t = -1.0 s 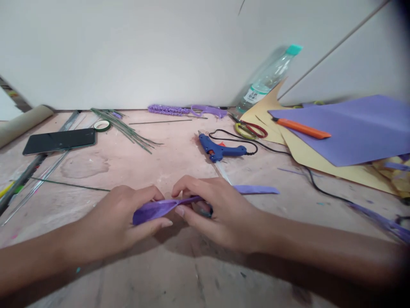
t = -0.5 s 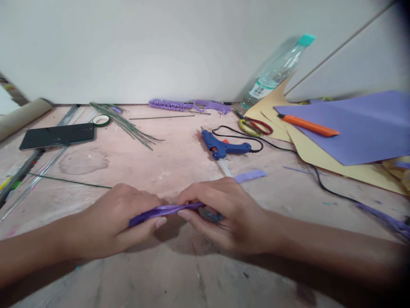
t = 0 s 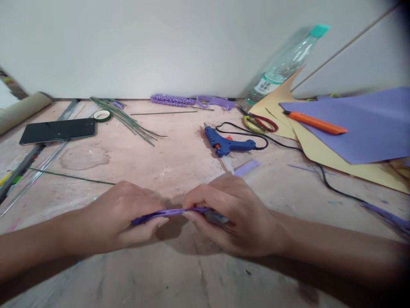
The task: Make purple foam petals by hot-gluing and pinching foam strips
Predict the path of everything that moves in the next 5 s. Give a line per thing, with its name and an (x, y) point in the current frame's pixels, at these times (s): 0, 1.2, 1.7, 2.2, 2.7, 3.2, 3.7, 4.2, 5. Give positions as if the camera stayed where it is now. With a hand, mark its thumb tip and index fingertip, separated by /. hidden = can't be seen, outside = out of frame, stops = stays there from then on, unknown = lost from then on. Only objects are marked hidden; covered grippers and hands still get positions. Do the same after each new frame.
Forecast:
long purple foam strip: (179, 211) (185, 216) (194, 226) (188, 222) (180, 222) (178, 223) (178, 219) (184, 216) (202, 218)
left hand: (167, 218)/(166, 227) (172, 213)/(173, 214) (173, 222)/(177, 230) (171, 223)/(176, 228) (174, 222)/(178, 227) (174, 219)/(174, 223) (171, 205)/(171, 215) (123, 132)/(100, 158) (179, 218)/(176, 228)
right hand: (187, 207)/(185, 210) (180, 217)/(181, 213) (184, 222)/(185, 222) (184, 221)/(184, 219) (194, 215)/(190, 230) (184, 220)/(186, 224) (180, 220)/(183, 221) (183, 216)/(183, 219) (193, 222)/(200, 230)

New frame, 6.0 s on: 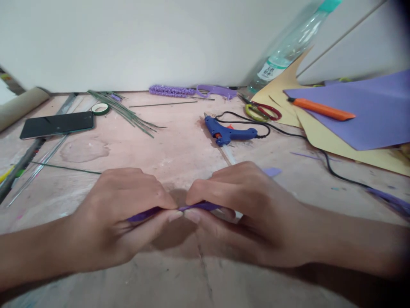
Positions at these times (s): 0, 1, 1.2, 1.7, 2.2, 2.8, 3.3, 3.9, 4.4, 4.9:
long purple foam strip: (195, 206) (127, 227) (137, 231) (134, 249) (157, 214) (158, 215) (156, 220) stops
blue hot glue gun: (222, 133) (222, 133) (222, 133) (224, 132) (223, 132) (249, 197) (235, 205) (231, 208) stops
left hand: (181, 208)/(175, 220) (168, 153)/(166, 162) (191, 179)/(190, 182) (167, 214)/(166, 210) (156, 190)/(174, 189) (165, 191)/(175, 182) (161, 196)/(170, 197) stops
right hand: (193, 209)/(200, 222) (163, 307)/(127, 282) outside (238, 137)/(222, 127) (231, 139)/(222, 130) (244, 199)/(228, 188) (222, 204)/(222, 194) (219, 200)/(221, 196) (218, 202)/(218, 196) (219, 197)/(221, 197)

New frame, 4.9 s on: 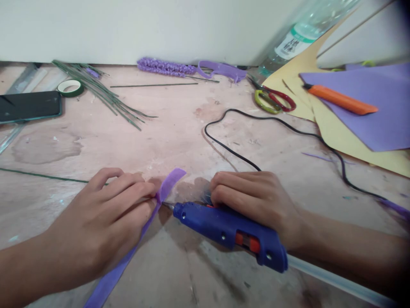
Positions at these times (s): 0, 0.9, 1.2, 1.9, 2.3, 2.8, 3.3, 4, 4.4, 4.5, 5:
long purple foam strip: (136, 246) (135, 245) (137, 245) (136, 244) (138, 242) (137, 243) (137, 244) (114, 266) (127, 255) (144, 249) (191, 195)
blue hot glue gun: (229, 229) (230, 223) (231, 222) (233, 220) (234, 216) (235, 213) (233, 209) (225, 126) stops
left hand: (146, 211)/(155, 210) (146, 210)/(155, 211) (146, 210)/(153, 212) (145, 206)/(155, 212) (144, 209)/(156, 212) (145, 209)/(157, 212) (145, 208)/(157, 210) (148, 189)/(147, 203) (148, 170)/(152, 177) (144, 164)/(142, 171) (126, 195)/(123, 203)
right hand: (218, 217)/(220, 211) (218, 220)/(223, 209) (222, 226)/(224, 209) (217, 218)/(225, 208) (218, 213)/(227, 206) (222, 208)/(229, 204) (223, 208)/(231, 204) (221, 186)/(207, 182) outside/(126, 260) (145, 299)/(147, 256) (201, 198)/(181, 183)

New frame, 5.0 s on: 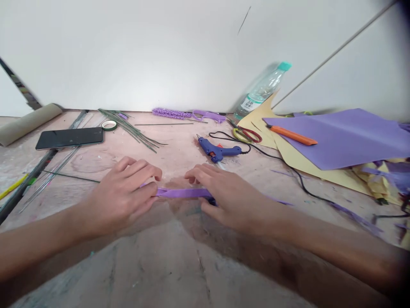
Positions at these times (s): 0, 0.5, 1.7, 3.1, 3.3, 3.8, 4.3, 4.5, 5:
long purple foam strip: (195, 193) (184, 203) (201, 219) (196, 219) (195, 220) (200, 219) (183, 227) (202, 225) (202, 227)
left hand: (156, 190)/(152, 197) (173, 214)/(174, 188) (186, 228)/(183, 218) (171, 218)/(174, 222) (175, 222)/(177, 222) (176, 224)/(178, 225) (175, 228)/(179, 230) (175, 233)/(179, 236) (179, 234)/(178, 241)
right hand: (202, 200)/(188, 189) (183, 207)/(189, 213) (186, 220)/(191, 225) (189, 223)/(190, 220) (190, 221)/(190, 221) (190, 228)/(190, 224) (190, 225)/(190, 231) (187, 230)/(184, 229) (191, 231)/(192, 236)

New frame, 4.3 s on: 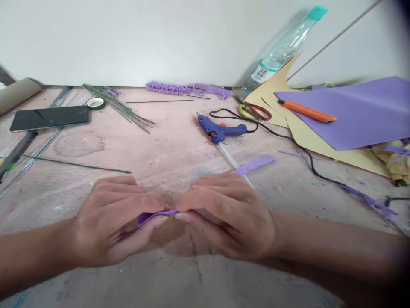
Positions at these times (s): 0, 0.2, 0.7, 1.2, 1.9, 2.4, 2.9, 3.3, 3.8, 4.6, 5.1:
long purple foam strip: (173, 213) (195, 211) (195, 213) (201, 215) (209, 190) (123, 189) (71, 222) (90, 217) (80, 250) (94, 236) (116, 226)
blue hot glue gun: (216, 131) (216, 131) (216, 131) (216, 131) (216, 131) (216, 131) (214, 126) (218, 127) (219, 146) (222, 198) (218, 199)
left hand: (165, 214)/(169, 216) (164, 219)/(169, 222) (168, 220)/(168, 227) (162, 213)/(160, 231) (159, 199)/(156, 212) (89, 89)/(95, 106) (189, 187)/(182, 196) (169, 162)/(178, 161) (147, 182)/(171, 178) (157, 188)/(172, 183) (159, 192)/(168, 182)
right hand: (182, 211)/(180, 218) (178, 216)/(174, 216) (182, 216)/(183, 223) (179, 200)/(196, 198) (167, 199)/(171, 205) (184, 286)/(181, 285) (223, 132)/(209, 122) (227, 132)/(214, 125) unknown

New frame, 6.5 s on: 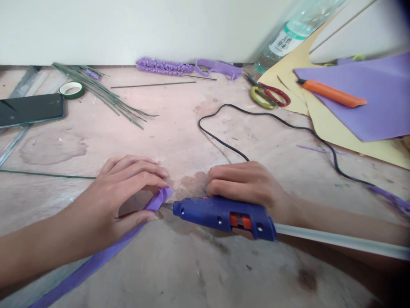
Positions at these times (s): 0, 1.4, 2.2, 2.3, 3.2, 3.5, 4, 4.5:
long purple foam strip: (109, 253) (111, 252) (110, 252) (110, 252) (81, 275) (78, 284) (156, 178) (220, 176)
blue hot glue gun: (225, 215) (230, 207) (235, 199) (235, 199) (238, 125) stops
left hand: (157, 206)/(169, 190) (158, 207)/(169, 190) (159, 208)/(171, 188) (159, 208)/(171, 186) (180, 192)/(178, 197) (177, 184)/(168, 189) unknown
right hand: (222, 218)/(215, 203) (232, 217)/(223, 200) (223, 204)/(224, 193) (226, 203)/(226, 191) (260, 172)/(241, 166) (244, 205)/(227, 205) (149, 128)/(138, 114) (215, 179)/(186, 171)

